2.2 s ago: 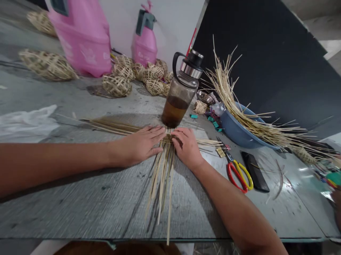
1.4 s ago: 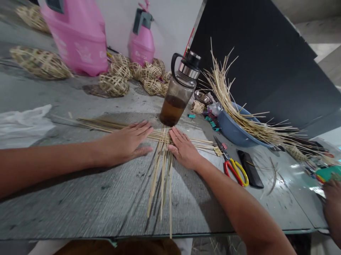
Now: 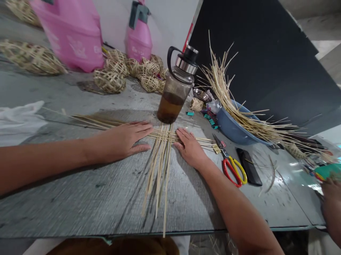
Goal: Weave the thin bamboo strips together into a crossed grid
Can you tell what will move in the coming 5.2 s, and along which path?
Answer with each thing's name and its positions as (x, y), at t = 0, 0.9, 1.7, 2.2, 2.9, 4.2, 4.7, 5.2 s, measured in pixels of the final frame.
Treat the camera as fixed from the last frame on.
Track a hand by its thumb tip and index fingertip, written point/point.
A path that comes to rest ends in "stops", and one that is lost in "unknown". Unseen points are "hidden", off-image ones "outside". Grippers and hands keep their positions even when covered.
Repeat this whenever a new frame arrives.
left hand: (149, 147)/(154, 131) (160, 140)/(157, 141) (162, 138)/(163, 139) (162, 138)/(164, 139) (162, 138)/(165, 139) (162, 139)/(164, 140) stops
right hand: (174, 144)/(174, 132) (167, 147)/(162, 138) (167, 147)/(163, 138) (166, 148)/(163, 139) (167, 147)/(163, 138) (168, 149)/(162, 144) (167, 149)/(161, 141) (171, 146)/(160, 144)

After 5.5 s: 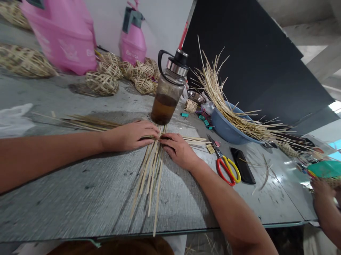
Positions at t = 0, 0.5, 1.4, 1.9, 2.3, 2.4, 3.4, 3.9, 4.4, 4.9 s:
right hand: (163, 147)/(156, 143) (164, 146)/(159, 141) (164, 146)/(158, 138) (164, 147)/(160, 136) (164, 147)/(158, 138) (164, 147)/(158, 138) (165, 147)/(159, 144) (165, 145)/(160, 146) (160, 149)/(163, 147) (162, 147)/(159, 147)

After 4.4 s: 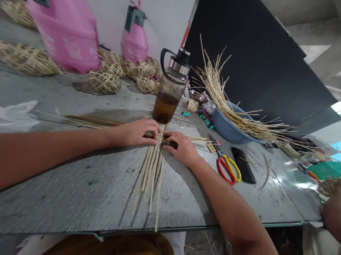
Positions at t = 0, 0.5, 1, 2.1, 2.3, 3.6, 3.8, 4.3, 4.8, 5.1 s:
left hand: (158, 142)/(153, 141) (157, 143)/(155, 141) (157, 143)/(156, 142) (156, 144)/(156, 142) (156, 144)/(156, 142) (157, 144)/(161, 142) (157, 143)/(161, 142) (157, 143)/(161, 142) (157, 144)/(157, 142) (156, 143)/(155, 142)
right hand: (161, 147)/(164, 146) (163, 146)/(160, 145) (163, 146)/(159, 143) (163, 146)/(160, 140) (165, 143)/(163, 139) (165, 144)/(163, 142) stops

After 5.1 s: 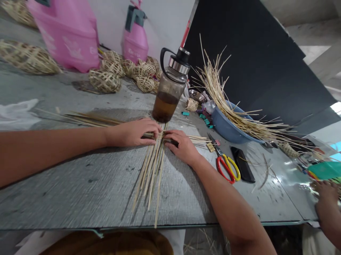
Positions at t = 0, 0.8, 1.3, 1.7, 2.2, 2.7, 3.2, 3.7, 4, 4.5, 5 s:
right hand: (164, 144)/(162, 141) (164, 144)/(162, 141) (163, 145)/(162, 141) (162, 147)/(161, 141) (160, 153)/(160, 141) (159, 153)/(159, 141) (159, 153)/(160, 141) (159, 153)/(160, 141) (159, 153)/(160, 141) (159, 157)/(159, 142) (158, 158)/(158, 143)

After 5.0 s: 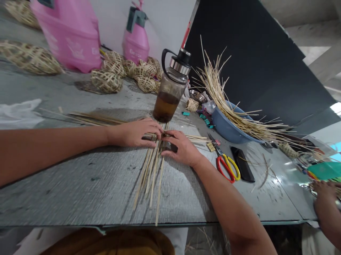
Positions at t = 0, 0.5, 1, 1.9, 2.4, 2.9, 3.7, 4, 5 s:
left hand: (156, 146)/(158, 142) (156, 146)/(161, 141) (160, 139)/(161, 139) (154, 141)/(157, 141) (156, 141)/(157, 142) (156, 142)/(157, 143) (153, 153)/(157, 144) (156, 145)/(160, 143) (152, 143)/(156, 140)
right hand: (158, 157)/(159, 142) (159, 155)/(159, 144) (160, 159)/(158, 142) (165, 153)/(158, 149) (163, 152)/(159, 151) (163, 151)/(159, 150) (163, 148)/(159, 149) (164, 147)/(159, 150) (158, 154)/(152, 151)

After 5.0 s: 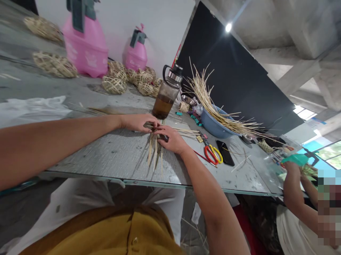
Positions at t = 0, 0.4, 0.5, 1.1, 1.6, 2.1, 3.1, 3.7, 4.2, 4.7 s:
right hand: (157, 140)/(152, 137) (158, 133)/(154, 135) (158, 133)/(155, 135) (161, 135)/(159, 137) (172, 131)/(165, 134) (153, 141)/(152, 144) (147, 156)/(144, 147) (152, 139)/(151, 140) (152, 140)/(151, 137) (150, 147)/(147, 146)

